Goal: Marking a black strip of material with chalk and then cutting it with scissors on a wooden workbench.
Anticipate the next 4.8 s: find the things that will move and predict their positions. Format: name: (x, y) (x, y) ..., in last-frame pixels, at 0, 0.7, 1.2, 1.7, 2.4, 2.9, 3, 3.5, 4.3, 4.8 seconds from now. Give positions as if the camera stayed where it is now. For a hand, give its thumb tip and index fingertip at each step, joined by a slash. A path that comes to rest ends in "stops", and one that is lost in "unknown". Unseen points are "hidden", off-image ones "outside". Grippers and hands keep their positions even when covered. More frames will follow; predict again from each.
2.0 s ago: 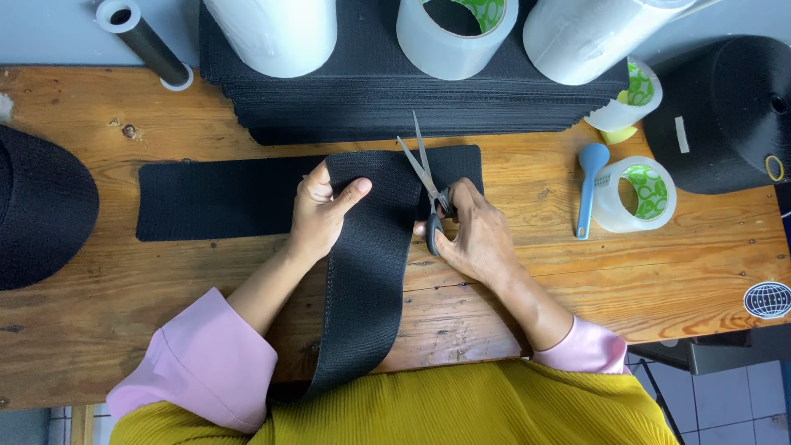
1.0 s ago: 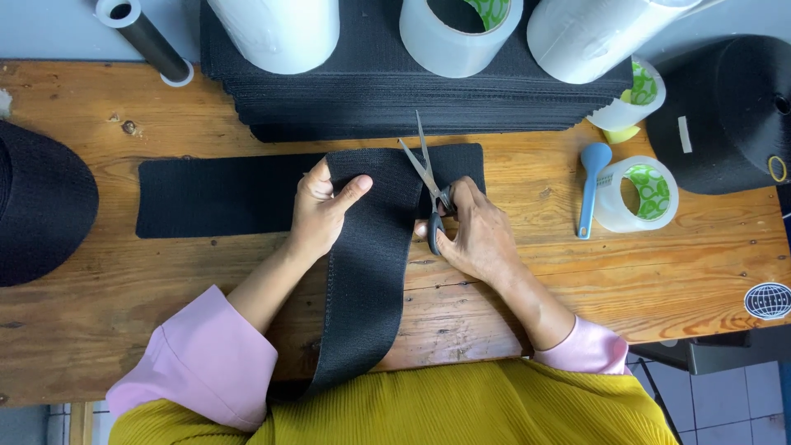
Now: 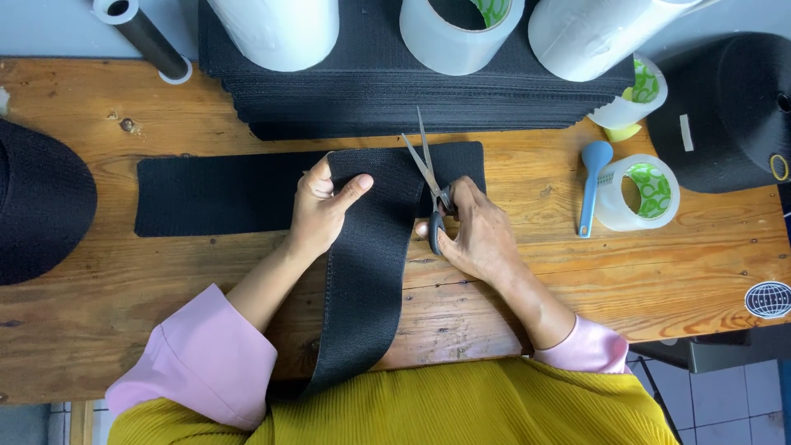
black-handled scissors: (433, 184) (432, 184) (431, 183) (431, 183) (431, 183) (431, 183) (431, 184) (431, 184) (431, 182) (457, 174)
right hand: (419, 225)/(446, 213) (417, 226)/(447, 213) (421, 225)/(449, 214) (421, 224)/(448, 212) (424, 222)/(447, 215) (421, 225)/(446, 214) (420, 224)/(447, 213) (424, 220)/(447, 216) (428, 222)/(448, 213) (443, 207)/(468, 202)

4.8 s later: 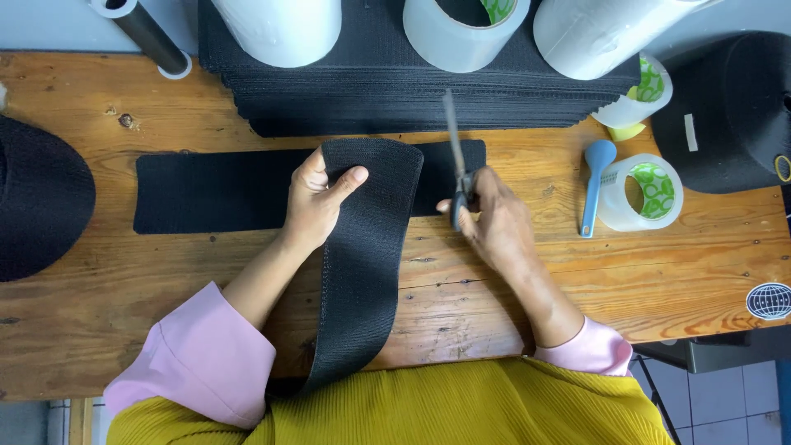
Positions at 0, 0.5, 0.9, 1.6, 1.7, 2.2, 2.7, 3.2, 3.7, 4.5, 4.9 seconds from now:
plain black elastic strip: (361, 272) (358, 266) (362, 263) (415, 213) (423, 209) (505, 168) (317, 136) (188, 301) (325, 300) (299, 267) (356, 219)
black-handled scissors: (460, 173) (450, 183) (435, 191) stops
left hand: (365, 167)/(364, 151) (360, 166)/(359, 135) (362, 170)/(363, 139) (387, 253)/(406, 207) (389, 249)/(408, 204) (321, 281)/(314, 245) (55, 99)/(36, 39) (51, 166)/(97, 75) (263, 287)/(314, 190) (72, 144)/(6, 60) (340, 99)/(332, 48)
right hand: (445, 206)/(470, 201) (471, 208)/(484, 183) (458, 218)/(464, 178) (494, 170)/(499, 181) (502, 172)/(506, 178) (616, 154)/(609, 156) (446, 259)/(454, 265) (444, 215)/(426, 193) (407, 282)/(384, 250) (399, 289)/(395, 250) (377, 278)/(386, 262)

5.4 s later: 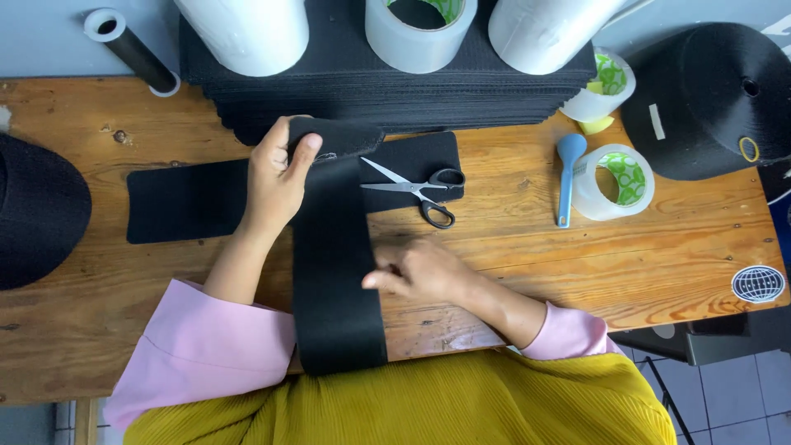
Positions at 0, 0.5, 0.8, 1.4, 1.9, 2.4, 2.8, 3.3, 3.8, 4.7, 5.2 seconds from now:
plain black elastic strip: (334, 247) (351, 312) (355, 314) (356, 311) (349, 319) stops
black-handled scissors: (413, 187) (413, 187) (413, 187) (415, 188) (420, 189) (430, 154) (414, 178) (401, 187) stops
left hand: (313, 134)/(318, 128) (357, 169)/(357, 157) (353, 178)/(347, 173) (355, 176)/(350, 165) (353, 176)/(350, 158) (342, 177)/(339, 166) (344, 176)/(339, 163) (344, 180)/(338, 164) (346, 180)/(341, 167) (348, 182)/(345, 159) (350, 186)/(347, 158)
right hand: (363, 281)/(389, 273) (372, 238)/(371, 221) (395, 201)/(401, 189) (439, 208)/(445, 178) (438, 210)/(446, 187) (434, 182)/(433, 176) (403, 222)/(418, 202) (400, 236)/(420, 208) stops

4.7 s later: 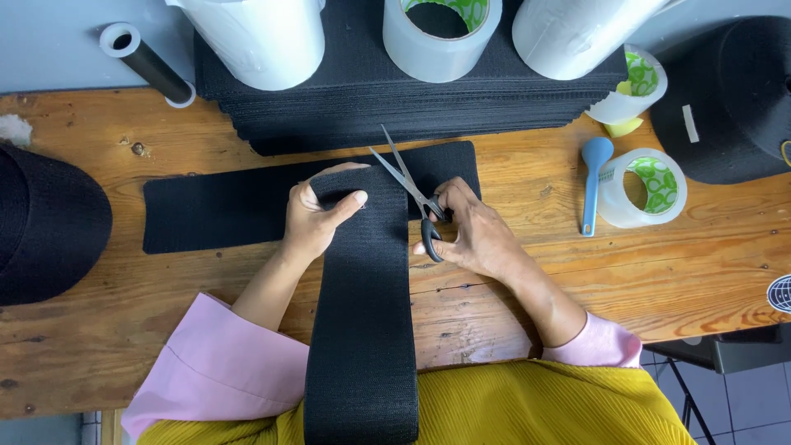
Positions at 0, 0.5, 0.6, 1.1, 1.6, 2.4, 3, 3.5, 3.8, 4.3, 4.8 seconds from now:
black-handled scissors: (419, 198) (417, 195) (418, 195) (419, 196) (418, 195) (419, 196) (419, 200) (419, 200) (420, 198) (443, 173) (424, 187)
right hand: (417, 247)/(437, 218) (417, 246)/(439, 215) (417, 246)/(438, 215) (421, 246)/(441, 217) (416, 247)/(441, 218) (420, 248)/(442, 215) (420, 251)/(443, 216) (418, 247)/(441, 219) (422, 240)/(443, 220) (451, 208)/(471, 188) (449, 212)/(465, 187)

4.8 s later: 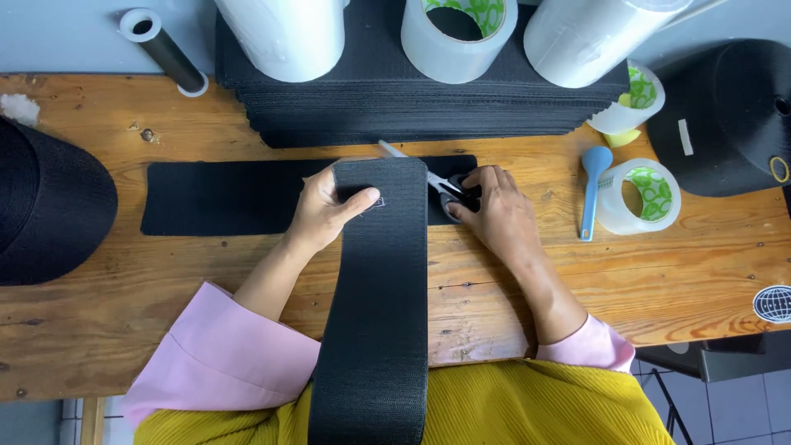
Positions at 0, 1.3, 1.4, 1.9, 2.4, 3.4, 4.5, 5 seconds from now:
plain black elastic strip: (377, 328) (449, 272) (443, 269) (426, 271) (411, 214) (385, 288) (386, 282) (391, 285)
black-handled scissors: (436, 183) (442, 188) (442, 188) (442, 188) (442, 188) (442, 188) (443, 161) (442, 185)
left hand: (377, 190)/(377, 176) (372, 183)/(367, 169) (363, 179)/(352, 169) (360, 167)/(359, 155) (302, 147)/(289, 135) (353, 157)/(356, 146) (369, 172)/(370, 168) (374, 179)/(374, 171)
right hand: (453, 213)/(470, 189) (418, 208)/(395, 203) (458, 185)/(416, 180) (432, 202)/(412, 193) (450, 217)/(438, 180) (419, 243)/(435, 244) (459, 188)/(463, 173) (433, 227)/(449, 209)

